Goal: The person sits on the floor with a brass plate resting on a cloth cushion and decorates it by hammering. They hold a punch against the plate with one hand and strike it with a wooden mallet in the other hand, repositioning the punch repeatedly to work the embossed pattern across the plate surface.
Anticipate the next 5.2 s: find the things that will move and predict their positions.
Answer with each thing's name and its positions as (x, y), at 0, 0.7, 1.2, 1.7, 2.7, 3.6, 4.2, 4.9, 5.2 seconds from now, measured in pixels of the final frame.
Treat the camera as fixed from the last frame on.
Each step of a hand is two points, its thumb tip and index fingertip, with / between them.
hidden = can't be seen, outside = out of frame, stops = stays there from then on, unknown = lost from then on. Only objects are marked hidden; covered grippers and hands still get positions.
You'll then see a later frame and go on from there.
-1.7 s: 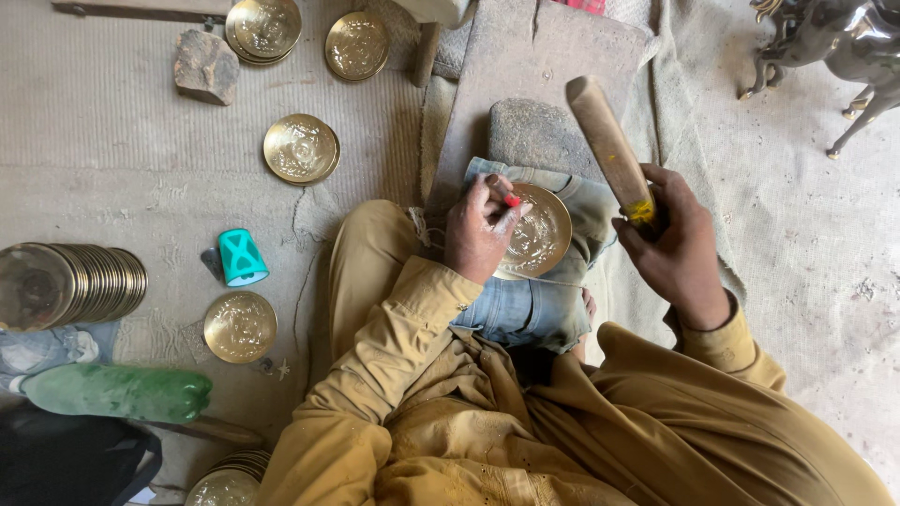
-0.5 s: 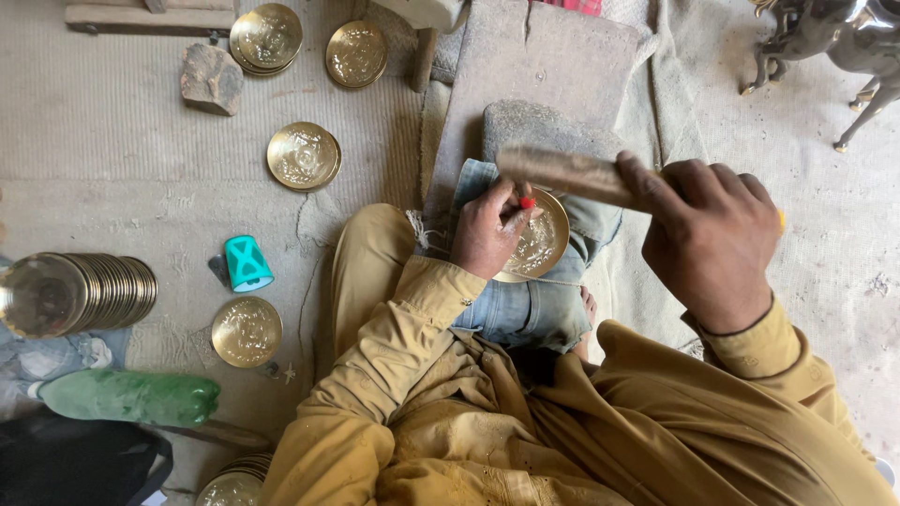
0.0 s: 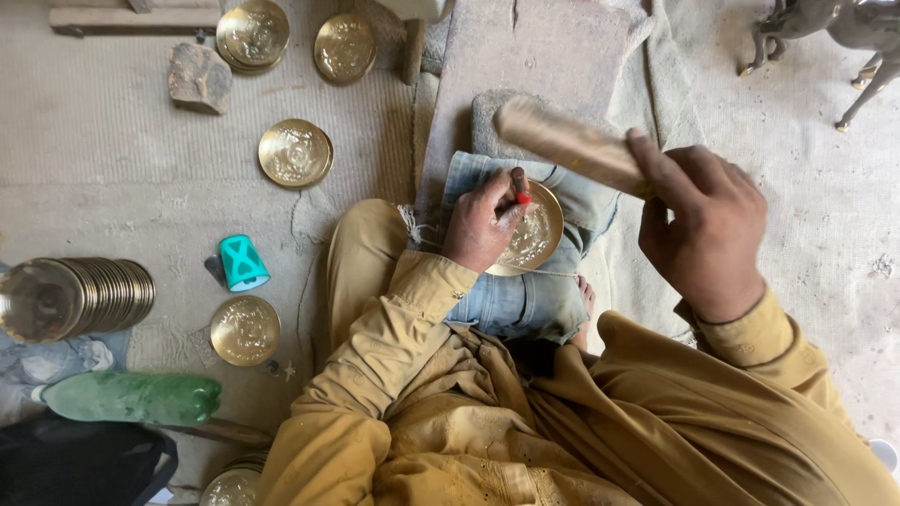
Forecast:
wooden mallet stick with yellow tape: (602, 156) (633, 186) (652, 181) (662, 201) (659, 224) (652, 231) (649, 249) (639, 264) (667, 274)
metal punch with red band: (522, 194) (539, 197) (544, 200) (551, 206) (561, 216) (566, 226) (567, 235) (565, 245) (565, 247)
left hand: (533, 206)/(521, 187) (544, 211)/(547, 174) (549, 214)/(552, 174) (551, 221)/(560, 186) (550, 235)/(573, 199) (549, 244)/(586, 210) (547, 250)/(575, 234) (546, 254)/(584, 245) (543, 256)/(584, 247)
right hand: (658, 172)/(629, 146) (675, 195)/(659, 166) (687, 207)/(681, 175) (669, 219)/(686, 193) (663, 235)/(677, 213) (654, 255)/(655, 245) (665, 248)/(655, 256) (636, 263)/(640, 256) (636, 254)/(645, 254)

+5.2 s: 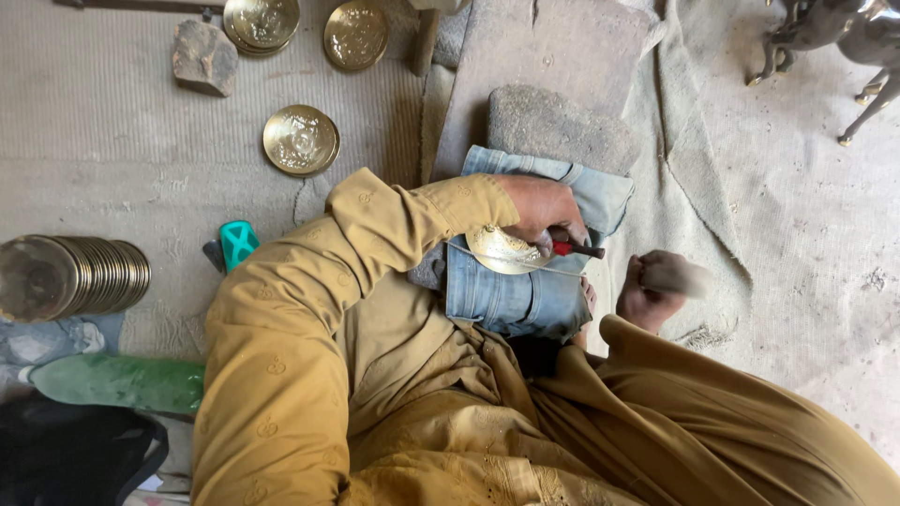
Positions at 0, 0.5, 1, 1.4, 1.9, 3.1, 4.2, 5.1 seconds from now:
wooden mallet stick with yellow tape: (667, 278) (624, 267) (640, 293) (641, 298) (644, 265) (635, 257) (661, 236) (683, 194)
metal punch with red band: (568, 247) (563, 254) (558, 260) (550, 262) (452, 178) (453, 212) (274, 176) (413, 198)
embossed brass plate: (515, 226) (515, 226) (515, 226) (515, 226) (515, 226) (519, 217) (376, 158) (376, 158)
embossed brass plate: (300, 139) (300, 139) (300, 139) (300, 139) (300, 139) (300, 139) (301, 137) (497, 192)
left hand: (546, 255)/(587, 248) (537, 261)/(573, 252) (534, 262)/(566, 263) (524, 261)/(556, 261) (461, 182)/(468, 164) (476, 204)/(474, 189) (310, 139)/(286, 153) (438, 180)/(436, 177)
right hand: (637, 257)/(646, 258) (622, 264)/(629, 260) (621, 252)/(633, 264) (622, 251)/(637, 263) (602, 259)/(614, 262) (593, 257)/(605, 262) (577, 275)/(580, 261) (603, 236)/(607, 225)

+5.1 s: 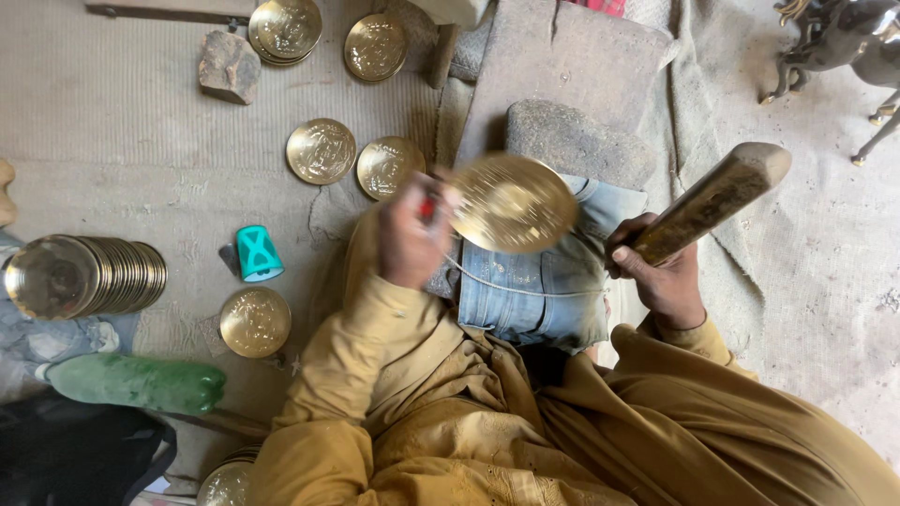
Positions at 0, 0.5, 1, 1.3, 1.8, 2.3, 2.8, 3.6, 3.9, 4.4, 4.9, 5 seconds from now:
wooden mallet stick with yellow tape: (696, 211) (566, 248) (591, 228) (629, 236) (632, 239) (671, 251) (691, 256) (638, 258) (699, 265) (638, 267) (650, 276) (633, 269)
metal punch with red band: (427, 208) (457, 240) (526, 229) (549, 232) (561, 235) (567, 241) (569, 242) (567, 248) (567, 250) (567, 256) stops
embossed brass plate: (510, 204) (533, 237) stops
left hand: (452, 191)/(450, 188) (487, 248)/(463, 240) (538, 246)/(531, 220) (552, 248)/(559, 215) (556, 241)/(571, 220) (552, 247)/(580, 226) (556, 258)/(581, 230) (553, 269)/(576, 240) (549, 269)/(576, 241) (554, 272)/(584, 247) (547, 271)/(582, 253) (547, 272)/(584, 254)
right hand: (615, 250)/(618, 239) (578, 267)/(585, 257) (584, 249)/(596, 244) (614, 261)/(634, 259) (661, 258)/(664, 252) (653, 268)/(665, 269) (652, 270)/(661, 274) (647, 276)/(653, 282) (650, 274)/(658, 282) (640, 276)/(645, 287) (637, 274)/(644, 286) (636, 276)/(641, 281)

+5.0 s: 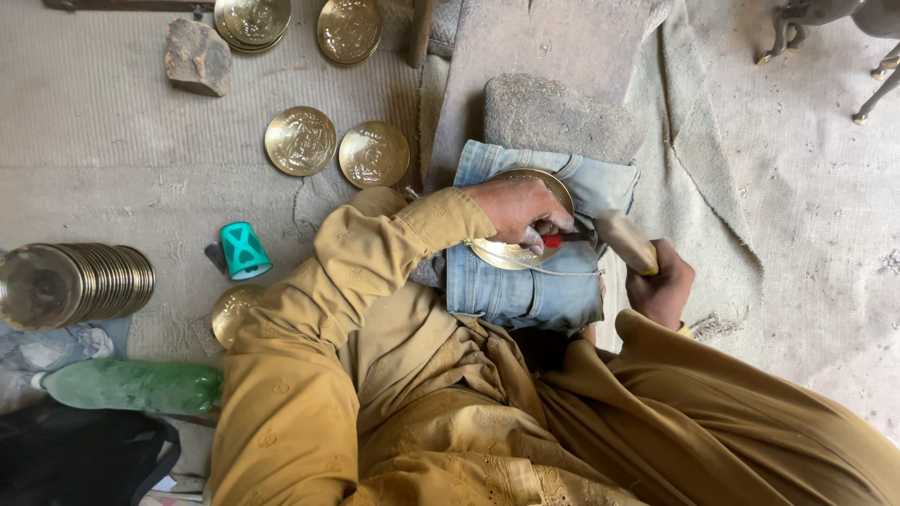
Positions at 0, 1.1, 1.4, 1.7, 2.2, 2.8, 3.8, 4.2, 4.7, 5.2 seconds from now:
wooden mallet stick with yellow tape: (629, 245) (654, 269) (639, 260) (658, 200) (627, 171) (602, 173) (618, 161) (615, 150) (607, 168) (605, 153)
metal punch with red band: (557, 240) (553, 247) (552, 230) (522, 194) (527, 194) (521, 194) (525, 199) (523, 202) (518, 205) (516, 206)
left hand: (540, 253)/(577, 232) (531, 262)/(563, 243) (543, 243)/(571, 221) (524, 207)/(532, 172) (528, 211)/(533, 172) (526, 213)/(527, 176) (531, 218)/(528, 183) (532, 218)/(526, 192) (528, 221)/(519, 195) (527, 223)/(515, 203)
right hand: (632, 252)/(638, 256) (619, 258)/(621, 262) (612, 247)/(624, 254) (644, 240)/(658, 209) (654, 200)/(658, 163) (653, 190)/(626, 155) (654, 175)/(642, 139) (651, 163)/(630, 131) (656, 166)/(623, 154) (650, 147)/(628, 127)

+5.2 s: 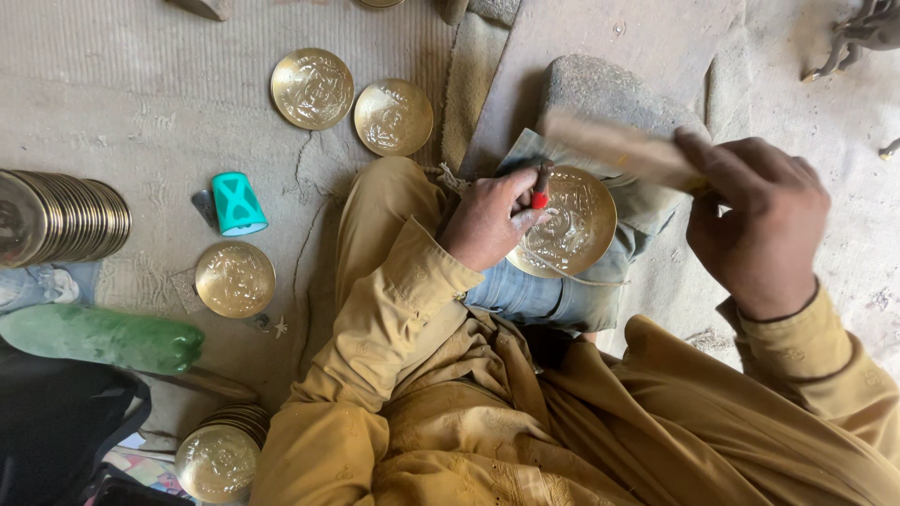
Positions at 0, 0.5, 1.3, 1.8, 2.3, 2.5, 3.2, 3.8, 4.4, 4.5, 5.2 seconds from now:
wooden mallet stick with yellow tape: (652, 159) (644, 167) (639, 158) (629, 164) (625, 186) (598, 210) (605, 226) (635, 213) (596, 198) (599, 202) (660, 257)
metal punch with red band: (540, 197) (535, 200) (526, 203) (522, 207) (487, 185) (506, 145) (480, 130) (524, 205) (492, 192) (490, 191) (589, 234)
embossed brass plate: (560, 222) (560, 222) (560, 222) (560, 222) (560, 222) (544, 225) (569, 222) (564, 219) (545, 219) (543, 217) (537, 218)
folded blue denim cushion: (564, 239) (564, 239) (564, 239) (564, 239) (564, 239) (558, 236) (562, 220) (557, 225) stops
left hand: (549, 217)/(540, 194) (548, 222)/(534, 199) (542, 226)/(527, 207) (540, 228)/(527, 209) (508, 198)/(492, 186) (512, 159)/(511, 127) (485, 130)/(484, 109) (532, 213)/(534, 187) (496, 199)/(500, 174) (493, 199)/(497, 174) (582, 244)/(605, 219)
right hand: (702, 159)/(685, 135) (688, 169)/(656, 152) (672, 167)/(643, 139) (650, 152)/(631, 138) (630, 227)/(647, 200) (584, 253)/(607, 233) (594, 204)/(621, 189) (613, 223)/(648, 219) (592, 221)/(619, 219) (589, 227)/(617, 226) (632, 269)/(664, 276)

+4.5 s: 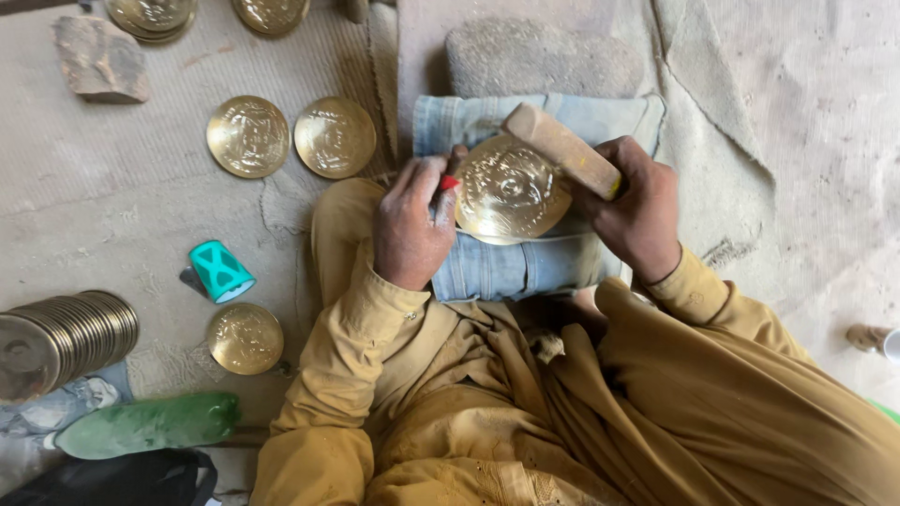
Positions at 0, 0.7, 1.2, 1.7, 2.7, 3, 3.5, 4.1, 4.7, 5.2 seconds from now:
wooden mallet stick with yellow tape: (565, 152) (649, 185) (658, 189) (705, 196) (645, 195) (698, 195) (685, 198) (708, 189) (719, 184) (619, 121)
metal punch with red band: (449, 180) (563, 189) (568, 193) (567, 197) (560, 199) (558, 199) (554, 201) (549, 203) (520, 195) (486, 194)
left hand: (455, 187)/(448, 161) (561, 200)/(574, 168) (555, 206)/(601, 171) (553, 207)/(586, 183) (547, 214)/(579, 186) (547, 215)/(575, 185) (544, 221)/(554, 197) (540, 226)/(551, 198) (529, 201)/(528, 180) (500, 199)/(478, 182)
right hand: (564, 180)/(592, 169) (624, 207)/(659, 203) (660, 209)/(668, 201) (654, 213)/(673, 214) (652, 212)/(660, 215) (651, 219)/(674, 236) (641, 212)/(661, 220) (644, 213)/(659, 215) (673, 208)/(697, 215) (670, 140)/(633, 84)

